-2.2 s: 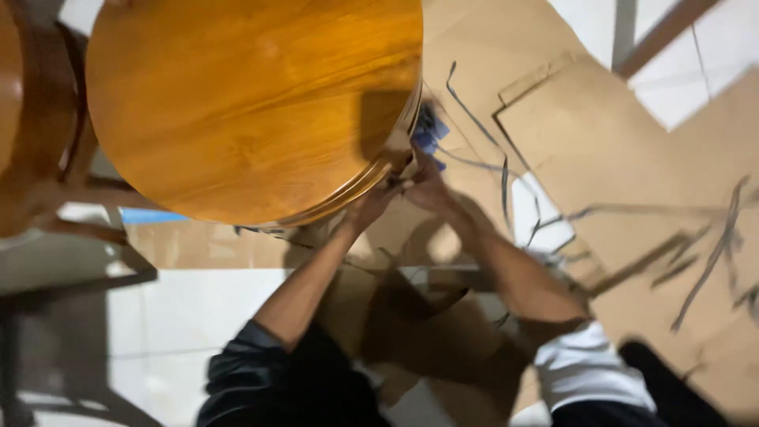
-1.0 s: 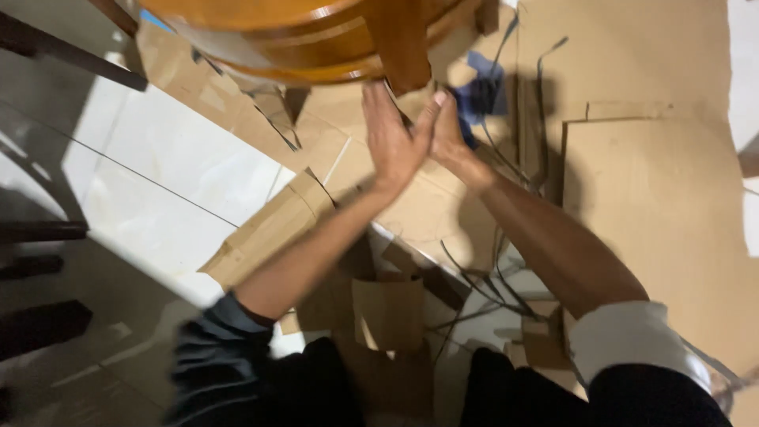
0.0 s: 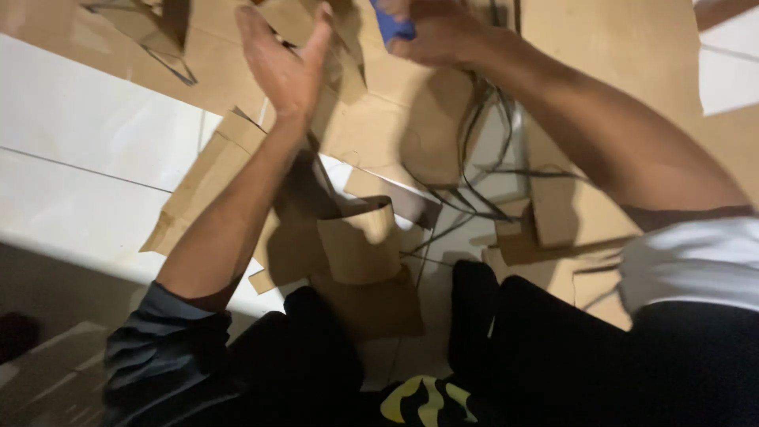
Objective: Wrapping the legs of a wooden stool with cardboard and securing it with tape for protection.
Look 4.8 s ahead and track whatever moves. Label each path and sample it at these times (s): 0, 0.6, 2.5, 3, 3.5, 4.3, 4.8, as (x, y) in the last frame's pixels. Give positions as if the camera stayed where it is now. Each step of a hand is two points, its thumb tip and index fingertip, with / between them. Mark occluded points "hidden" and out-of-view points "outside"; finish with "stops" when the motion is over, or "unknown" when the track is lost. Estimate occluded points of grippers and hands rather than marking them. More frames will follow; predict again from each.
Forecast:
brown cardboard leg sleeve: (311, 30) (310, 44) (314, 57) (305, 51) (313, 56) (324, 64) (308, 47)
grey plastic tie strip: (457, 204) (457, 204) (457, 204) (457, 204) (447, 202) (427, 94) (361, 99)
left hand: (323, 7)/(282, 18) (300, 14)/(263, 22) (295, 18)/(294, 21) (293, 15)/(254, 23) unknown
right hand: (394, 46)/(398, 26) (715, 171)/(737, 169) (578, 181)/(575, 188) (497, 179)/(492, 171) (456, 228)/(457, 218) (413, 71)/(420, 53) (311, 0)/(293, 10)

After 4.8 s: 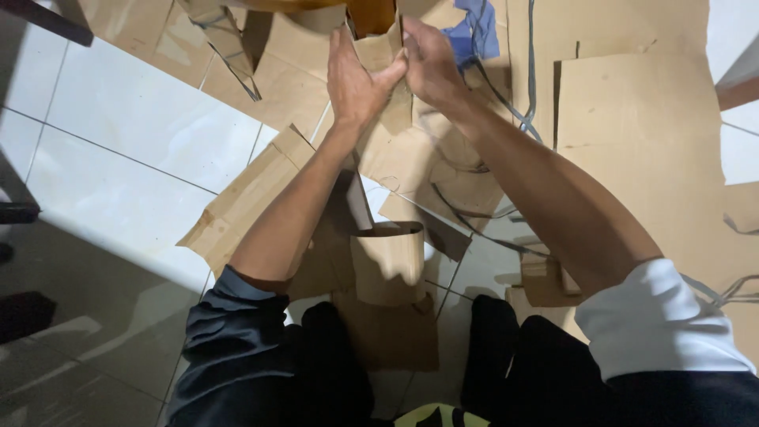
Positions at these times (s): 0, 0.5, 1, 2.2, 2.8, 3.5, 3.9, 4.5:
grey plastic tie strip: (425, 113) (439, 100) (419, 92) (412, 120) (325, 48) (324, 46) (325, 53) (327, 63)
left hand: (405, 54)/(364, 28) (401, 50)/(362, 25) (400, 54)/(385, 35) (391, 83)/(370, 61) (402, 77)/(368, 54) (407, 91)/(386, 52) (411, 84)/(394, 58) (399, 69)/(391, 48)
right hand: (402, 26)/(377, 35) (396, 43)/(364, 31) (402, 24)/(392, 30) (363, 66)/(374, 59) (364, 68)/(378, 51) (361, 66)/(357, 44) (351, 73)/(392, 34) (349, 71)/(366, 36)

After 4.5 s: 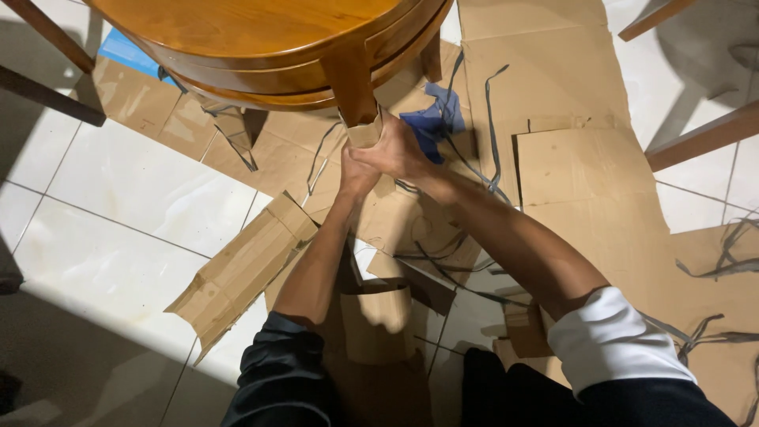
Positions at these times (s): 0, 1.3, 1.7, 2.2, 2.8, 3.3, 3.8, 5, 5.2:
brown cardboard leg sleeve: (368, 138) (372, 152) (371, 150) (371, 149) (367, 142) (368, 141) (362, 146) (369, 140) (373, 140)
grey plastic tie strip: (325, 142) (335, 131) (311, 147) (314, 158) (351, 175) (340, 164) (336, 172) (332, 156) (333, 156)
left hand: (387, 146)/(379, 129) (350, 145)/(350, 117) (344, 135)/(342, 130) (346, 138)/(347, 135) (385, 159)/(353, 135) (387, 170)/(354, 138) (396, 174)/(381, 155) (378, 163)/(379, 154) (391, 163)/(390, 155)
right hand: (345, 150)/(359, 122) (353, 149)/(351, 131) (341, 153)/(351, 133) (355, 147)/(376, 109) (369, 147)/(382, 119) (372, 158)/(381, 133) (378, 159)/(382, 136) (358, 159)/(374, 143) (359, 163)/(377, 138)

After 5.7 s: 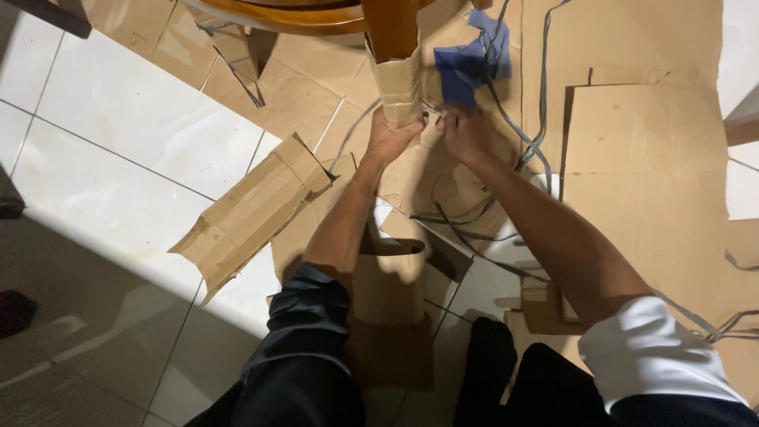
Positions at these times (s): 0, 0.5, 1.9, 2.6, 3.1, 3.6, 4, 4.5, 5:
grey plastic tie strip: (368, 114) (423, 112) (411, 122) (409, 122) (410, 122) (410, 126) (411, 122) (415, 139) (421, 121)
left hand: (426, 124)/(418, 104) (430, 121)/(417, 102) (413, 136)/(397, 90) (408, 137)/(392, 106) (394, 144)/(384, 123) (380, 111)/(383, 112) (393, 127)/(381, 127) (409, 129)/(410, 133) (414, 127)/(413, 131)
right hand: (448, 110)/(438, 112) (435, 108)/(421, 104) (384, 133)/(398, 95) (388, 125)/(394, 102) (395, 127)/(397, 106) (388, 130)/(397, 97) (402, 129)/(417, 111) (425, 111)/(427, 113) (419, 122)/(424, 123)

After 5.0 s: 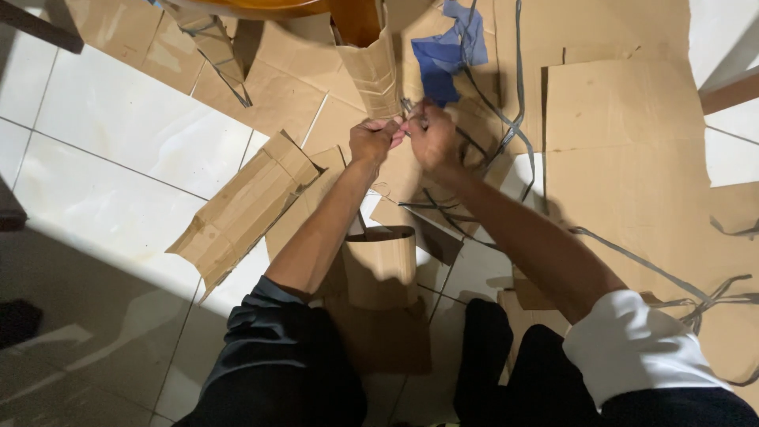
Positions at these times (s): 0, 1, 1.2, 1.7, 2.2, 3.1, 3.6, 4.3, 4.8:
grey plastic tie strip: (407, 113) (398, 135) (401, 131) (397, 127) (397, 129) (407, 123) stops
right hand: (405, 114)/(410, 114) (412, 126)/(406, 127) (411, 122)/(406, 123) (395, 118)/(398, 118) (402, 132)/(404, 132) (409, 125)/(413, 116) (406, 120)/(405, 121) (405, 126)/(406, 128) (404, 125)/(406, 124)

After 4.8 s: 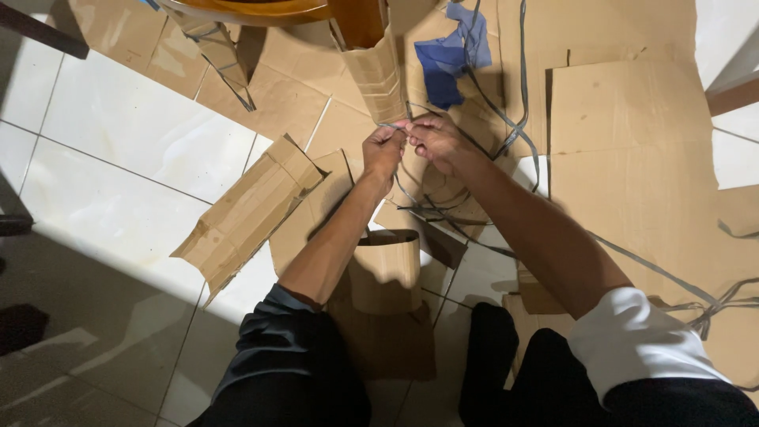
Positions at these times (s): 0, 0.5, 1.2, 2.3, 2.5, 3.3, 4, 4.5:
left hand: (409, 129)/(407, 129) (414, 129)/(409, 130) (390, 127)/(391, 143) (397, 127)/(396, 136) (400, 127)/(401, 135) (406, 124)/(403, 124) (406, 125)/(403, 125) (400, 125)/(399, 124)
right hand: (402, 126)/(405, 125) (411, 124)/(413, 122) (432, 91)/(426, 94) (419, 96)/(407, 92) (411, 108)/(412, 108) (402, 138)/(400, 139) (411, 122)/(408, 119) (413, 116)/(411, 111)

